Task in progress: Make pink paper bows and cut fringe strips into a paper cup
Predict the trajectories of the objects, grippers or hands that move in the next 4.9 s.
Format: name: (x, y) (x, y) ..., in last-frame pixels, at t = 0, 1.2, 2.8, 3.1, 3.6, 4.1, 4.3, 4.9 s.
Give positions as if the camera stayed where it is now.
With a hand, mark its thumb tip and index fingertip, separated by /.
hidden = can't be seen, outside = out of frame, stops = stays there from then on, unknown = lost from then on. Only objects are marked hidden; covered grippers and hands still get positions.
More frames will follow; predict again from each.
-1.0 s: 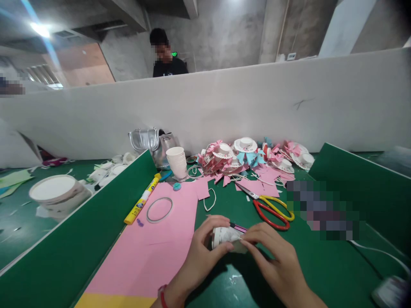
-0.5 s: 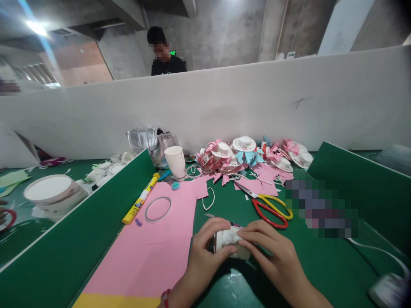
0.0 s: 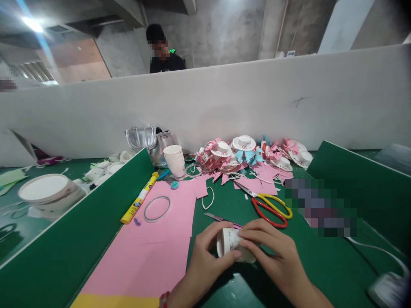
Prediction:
white paper cup: (234, 245) (227, 237) (196, 184) (205, 194) (216, 200) (220, 203) stops
red and yellow scissors: (263, 203) (263, 203) hidden (255, 247) (255, 244) (257, 244) (257, 244) (257, 247)
left hand: (240, 256)/(235, 231) (220, 226)/(225, 222) (193, 164)/(192, 164) (203, 172)/(199, 171) (212, 179)/(211, 177) (216, 181)/(215, 179) (215, 180)/(217, 179) (213, 179)/(219, 178)

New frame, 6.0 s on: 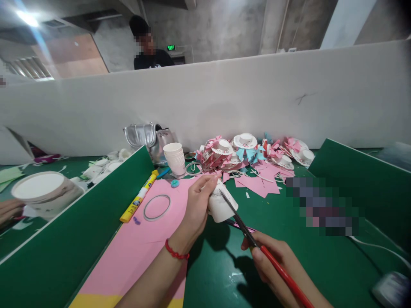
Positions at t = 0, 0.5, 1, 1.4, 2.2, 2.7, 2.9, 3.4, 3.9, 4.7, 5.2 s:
left hand: (218, 178)/(222, 178) (220, 179)/(224, 177) (220, 178)/(225, 178) (223, 181)/(222, 172) (218, 178)/(217, 174) (221, 181)/(219, 177) (220, 182)/(218, 181) (220, 183)/(218, 185) stops
right hand: (248, 246)/(247, 262) (244, 247)/(249, 264) (243, 246)/(248, 262) (245, 249)/(245, 259) (262, 256)/(236, 241) (262, 246)/(238, 244) (258, 244)/(238, 242) (248, 246)/(240, 251) (244, 247)/(246, 258) (243, 244)/(249, 262) (244, 251)/(243, 255)

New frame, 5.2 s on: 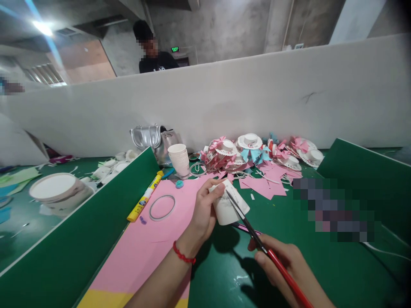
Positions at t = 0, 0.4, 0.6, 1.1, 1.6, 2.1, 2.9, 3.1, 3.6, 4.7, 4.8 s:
white paper cup: (229, 202) (223, 197) (224, 198) (227, 200) (229, 200) (230, 201) (231, 202) (231, 202) (232, 203) (226, 198) (223, 196)
left hand: (224, 184)/(223, 187) (219, 180)/(218, 174) (220, 181)/(220, 175) (224, 183)/(223, 176) (226, 184)/(224, 179) (226, 185)/(224, 184) (227, 186)/(224, 187) (227, 186)/(225, 187) (227, 186)/(225, 186) (225, 185)/(221, 177) (221, 182)/(218, 174)
right hand: (249, 254)/(248, 258) (271, 276)/(242, 247) (271, 275)/(242, 246) (272, 263)/(244, 243) (266, 254)/(249, 250) (260, 253)/(251, 257) (253, 250)/(256, 265) (252, 251)/(257, 265) (252, 251)/(258, 267) (256, 270)/(245, 249) (260, 277)/(243, 242)

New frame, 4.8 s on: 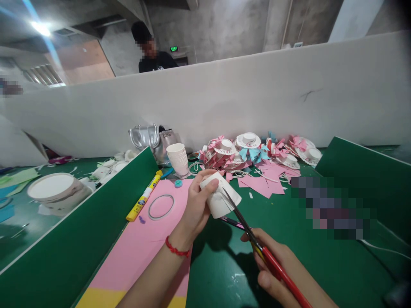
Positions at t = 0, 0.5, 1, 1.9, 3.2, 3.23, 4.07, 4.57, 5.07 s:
white paper cup: (220, 194) (221, 196) (226, 199) (226, 200) (228, 202) (228, 202) (228, 202) (225, 197) (214, 191)
left hand: (218, 180)/(215, 173) (218, 180)/(215, 173) (225, 184)/(220, 177) (224, 186)/(219, 182) (225, 188)/(220, 181) (225, 188)/(220, 181) (225, 188)/(220, 182) (225, 185)/(218, 178) (214, 178)/(208, 173)
right hand: (256, 273)/(240, 240) (270, 276)/(241, 242) (268, 270)/(244, 239) (256, 256)/(245, 247) (250, 250)/(254, 263) (250, 250)/(254, 264) (249, 250)/(256, 266) (246, 253)/(244, 255) (264, 269)/(238, 247)

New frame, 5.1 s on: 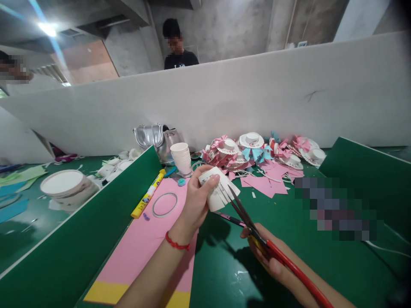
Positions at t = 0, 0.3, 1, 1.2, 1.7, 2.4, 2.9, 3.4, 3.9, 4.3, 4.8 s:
white paper cup: (219, 188) (222, 191) (229, 195) (229, 194) (229, 195) (229, 195) (230, 196) stops
left hand: (220, 176)/(213, 171) (222, 178)/(217, 173) (230, 183)/(223, 176) (229, 183)/(223, 176) (226, 180)/(223, 177) (225, 181)/(222, 178) (225, 181)/(222, 178) (226, 182)/(223, 179) stops
right hand: (270, 263)/(243, 243) (264, 253)/(245, 240) (270, 255)/(245, 238) (271, 254)/(245, 241) (270, 254)/(245, 239) (269, 248)/(246, 238) (271, 244)/(247, 242) (264, 246)/(251, 249) (260, 243)/(253, 253) (257, 243)/(258, 259) (254, 243)/(258, 258)

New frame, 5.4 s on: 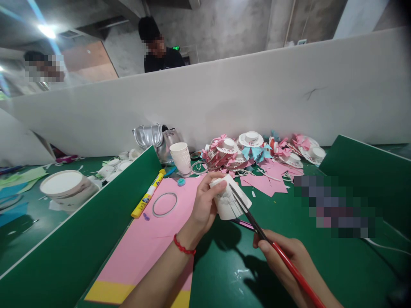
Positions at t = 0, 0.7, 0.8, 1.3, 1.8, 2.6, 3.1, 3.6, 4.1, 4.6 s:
white paper cup: (230, 197) (230, 197) (230, 197) (226, 193) (223, 192) (228, 195) stops
right hand: (253, 242)/(257, 259) (253, 241)/(256, 259) (252, 241)/(256, 258) (263, 263)/(246, 246) (270, 261)/(242, 237) (267, 251)/(242, 236) (265, 252)/(242, 234) (267, 248)/(243, 234) (266, 247)/(246, 244) (261, 251)/(250, 249)

